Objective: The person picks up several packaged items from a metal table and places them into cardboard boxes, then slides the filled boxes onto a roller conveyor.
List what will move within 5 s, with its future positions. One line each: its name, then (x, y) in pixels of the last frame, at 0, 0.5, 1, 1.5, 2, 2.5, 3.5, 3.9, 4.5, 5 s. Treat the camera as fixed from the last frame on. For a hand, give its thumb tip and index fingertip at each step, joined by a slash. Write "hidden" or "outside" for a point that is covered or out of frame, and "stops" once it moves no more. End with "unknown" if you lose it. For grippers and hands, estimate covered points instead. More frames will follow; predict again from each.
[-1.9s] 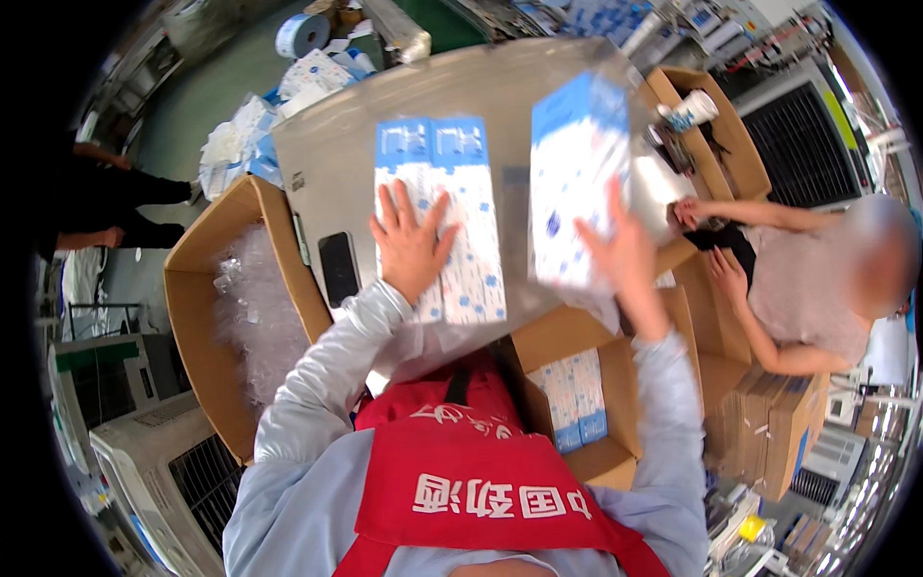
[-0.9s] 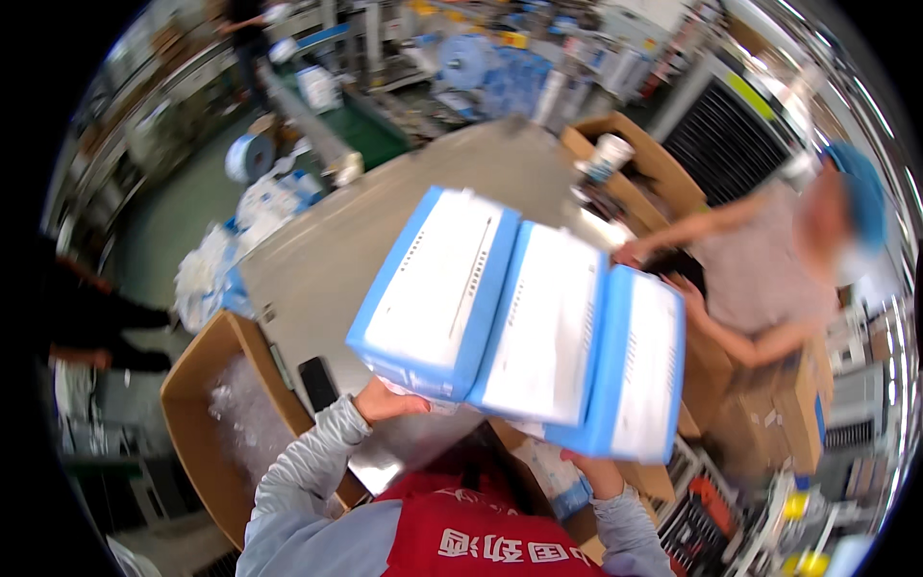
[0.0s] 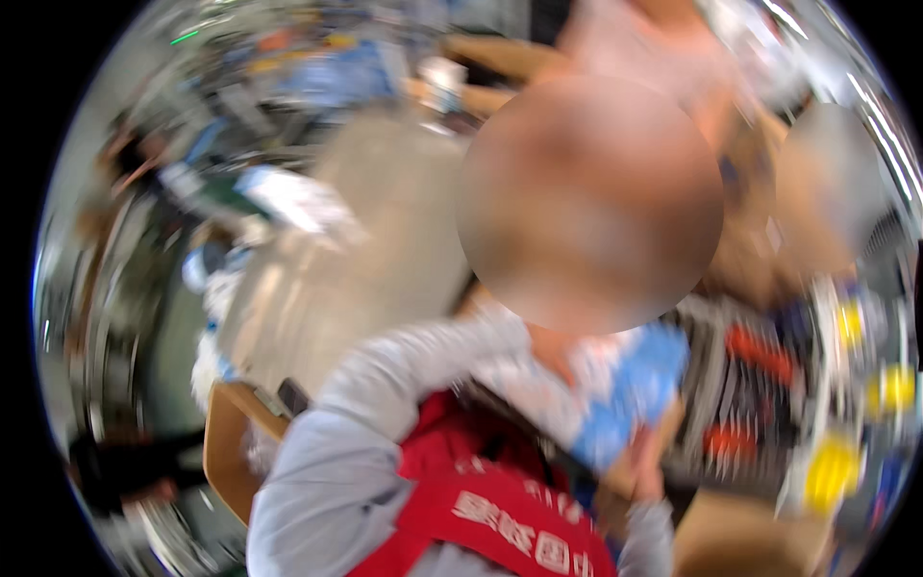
blue and white tissue pack: (613, 353) (569, 368) (558, 356) (571, 369) (579, 358) (646, 368) (642, 360) hidden hidden hidden
blue and white tissue pack: (591, 387) (549, 406) (540, 389) (548, 400) (565, 391) (631, 401) (631, 385) hidden hidden hidden
blue and white tissue pack: (565, 415) (522, 436) (515, 413) (521, 431) (553, 427) (621, 436) (629, 405) hidden hidden hidden
brown cardboard box: (570, 411) (570, 411) (570, 411) (556, 401) (576, 390) (637, 399) (646, 383) (644, 400) (719, 381) (776, 406)
left hand: (576, 387)/(613, 341) (596, 371)/(584, 354) (539, 372)/(554, 340) (508, 391)/(498, 364) (499, 416)/(479, 396) (576, 434)/(580, 415) (605, 431)/(598, 385) (589, 371)/(559, 337) (651, 362)/(636, 342) (720, 412)/(719, 388)
right hand: (653, 415)/(646, 409) (600, 396)/(622, 370) (555, 416)/(585, 390) (633, 472)/(629, 470) (659, 422)/(656, 433) (708, 437)/(702, 449) (645, 409)/(653, 392) (642, 436)/(664, 409) (711, 386)/(733, 368) (750, 407)/(766, 401)

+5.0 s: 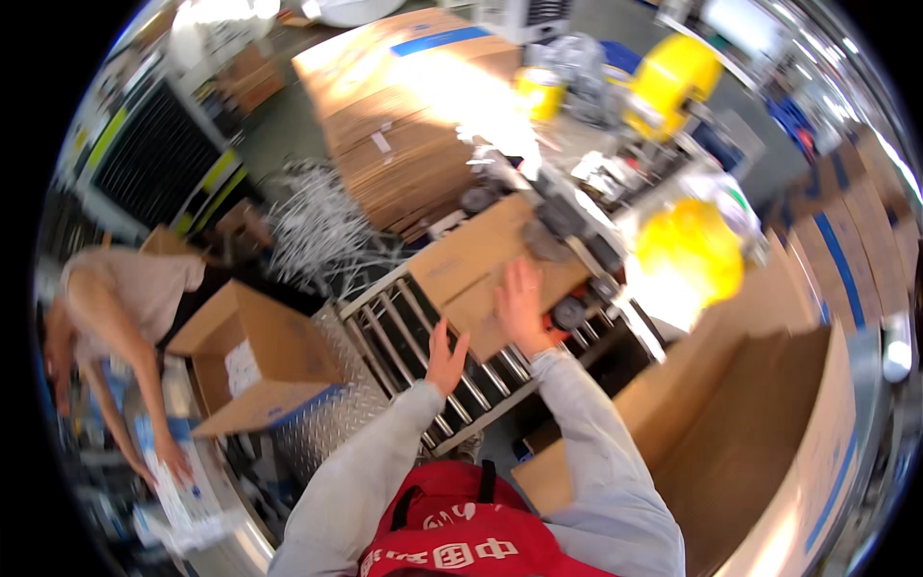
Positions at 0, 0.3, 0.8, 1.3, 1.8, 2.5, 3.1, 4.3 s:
brown cardboard box: hidden (804, 519) (797, 533) hidden (263, 566) (249, 575) (291, 542) (292, 515)
left hand: (458, 343)/(437, 322) (409, 480)/(410, 457) (388, 487)/(391, 471) (346, 495)/(355, 468) (221, 506)/(218, 522) (248, 563)/(202, 528) (349, 516)/(295, 479) (257, 498)/(290, 484)
right hand: (486, 297)/(496, 270) (567, 476)/(590, 462) outside outside (361, 449)/(366, 419) (356, 433)/(319, 383) (335, 483)/(284, 459) (436, 463)/(444, 450)

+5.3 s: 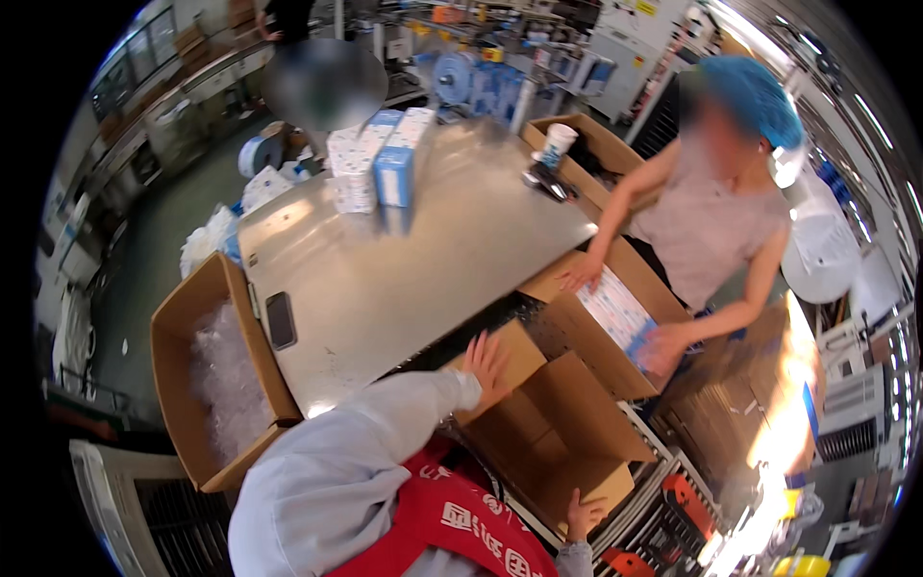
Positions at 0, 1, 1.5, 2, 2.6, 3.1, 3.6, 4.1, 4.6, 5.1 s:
brown cardboard box: (555, 433) (507, 413) stops
blue and white tissue pack: (404, 156) (395, 138) (396, 158) (384, 213) (380, 246) (435, 228) (681, 370) (521, 421) (496, 430) (496, 430)
blue and white tissue pack: (363, 159) (363, 160) (339, 200) (339, 222) (339, 222) (354, 217) (522, 367) (479, 465) (471, 443) (471, 443)
blue and white tissue pack: hidden (361, 177) (361, 177) (361, 177) (361, 177) (361, 177) (361, 177) (361, 177) (365, 191) (364, 206)
left hand: (508, 385)/(510, 351) (365, 225)/(367, 191) (345, 250)/(342, 208) (364, 254)/(342, 211) (385, 297)/(344, 219) (357, 236)/(330, 190) (438, 366)/(460, 305) (457, 455)/(476, 448) (354, 214)/(354, 175) (236, 357)/(222, 346)
right hand: (573, 491)/(603, 500) (402, 163)/(420, 149) (411, 198)/(412, 178) (431, 194)/(431, 216) (440, 233)/(436, 244) (481, 272)/(523, 239) (637, 449)/(716, 443) (535, 464)/(547, 425) (475, 340)/(477, 332) (397, 223)/(393, 176)

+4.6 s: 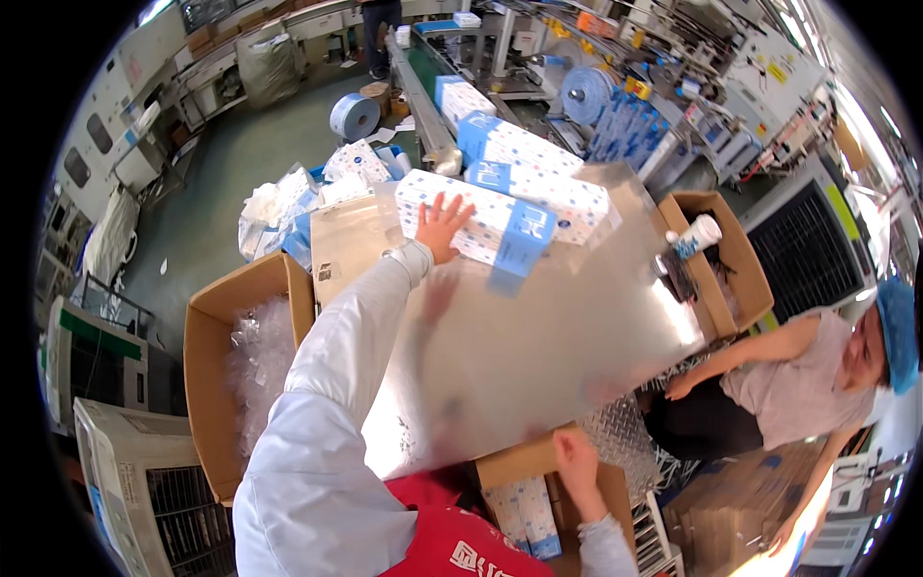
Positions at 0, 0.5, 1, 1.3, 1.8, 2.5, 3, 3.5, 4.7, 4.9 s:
blue and white tissue pack: (476, 219) (473, 240) (546, 357) (564, 508) (562, 495) (570, 517) hidden hidden hidden hidden
blue and white tissue pack: (541, 199) (541, 199) (541, 199) (541, 199) (541, 199) (541, 199) (533, 246) (452, 244) (442, 358) (551, 350)
blue and white tissue pack: (519, 149) (519, 149) (519, 149) (519, 149) (519, 149) (519, 149) (544, 200) (512, 257) (502, 382) (644, 429)
blue and white tissue pack: (464, 104) (464, 104) (464, 104) (464, 104) (464, 104) (464, 104) (464, 104) (543, 183) (564, 407) (692, 500)
small clear plastic piece: hidden hidden hidden (259, 367) (534, 516) hidden hidden hidden hidden hidden
left hand: (460, 252)/(473, 207) (283, 374)/(269, 356) (295, 372)/(295, 371) (265, 371)/(260, 373) (524, 503)/(519, 496) (283, 387)/(266, 368) (386, 372)/(373, 339) (470, 276)/(431, 251) (437, 381)/(448, 354) (479, 446)/(516, 394)
right hand: (554, 441)/(559, 433) (510, 285)/(522, 228) (563, 428)/(618, 371) (567, 548)/(599, 535) (554, 519)/(571, 498) (570, 492)/(576, 479) (529, 264)/(523, 201) (563, 216)/(560, 158) (547, 427)/(551, 404) (558, 533)/(583, 498)

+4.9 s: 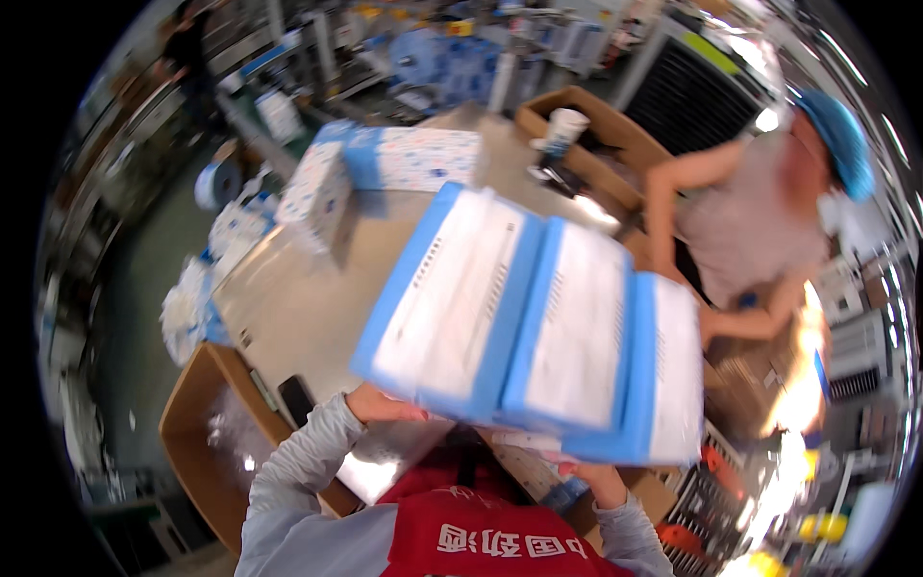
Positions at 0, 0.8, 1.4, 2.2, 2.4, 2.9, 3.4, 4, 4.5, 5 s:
brown cardboard box: (577, 483) (600, 459) (559, 462) (580, 467) (601, 451) (676, 494) (685, 487) (732, 495) (738, 535) (738, 535)
blue and white tissue pack: (447, 303) (622, 427) (600, 443) (593, 440) (604, 419) (672, 468) hidden hidden hidden hidden
blue and white tissue pack: (570, 329) (645, 486) (645, 486) (645, 486) (640, 470) (653, 491) hidden hidden hidden hidden
blue and white tissue pack: (656, 372) (580, 497) (580, 497) (580, 497) (588, 484) (641, 516) hidden hidden hidden hidden
left hand: (422, 420)/(434, 358) (605, 423)/(620, 398) (508, 467)/(506, 440) (519, 441)/(536, 419) (481, 393)/(460, 362) (608, 523)/(639, 490) (634, 453)/(618, 426) (692, 473)/(688, 450) (569, 485)/(578, 469) (540, 478)/(543, 469)
right hand: (550, 461)/(556, 417) (635, 533)/(640, 524) (587, 452)/(607, 415) (625, 523)/(625, 519) (651, 488)/(644, 500) (660, 507)/(667, 495) (666, 504)/(682, 489) (709, 502)/(724, 498) outside unknown

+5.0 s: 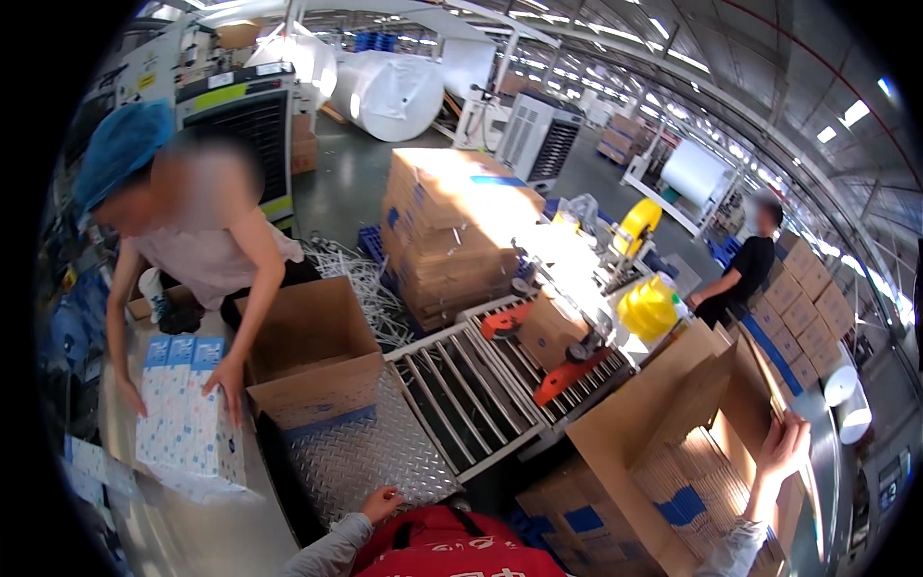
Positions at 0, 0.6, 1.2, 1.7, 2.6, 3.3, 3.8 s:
brown cardboard box: (764, 411) (435, 441) (384, 402) (407, 436) (372, 457) (346, 462) (395, 444)
left hand: (407, 497)/(404, 488) (292, 434)/(259, 440) (304, 400)/(247, 419) (364, 498)/(340, 433) (333, 457)/(308, 426) (271, 454)/(245, 430) (273, 479)/(270, 473)
right hand: (778, 420)/(787, 417) (613, 414)/(586, 404) (467, 356)/(477, 349) (465, 384)/(470, 351) (413, 404)/(415, 404) (448, 443)/(442, 452) (502, 423)/(498, 419)

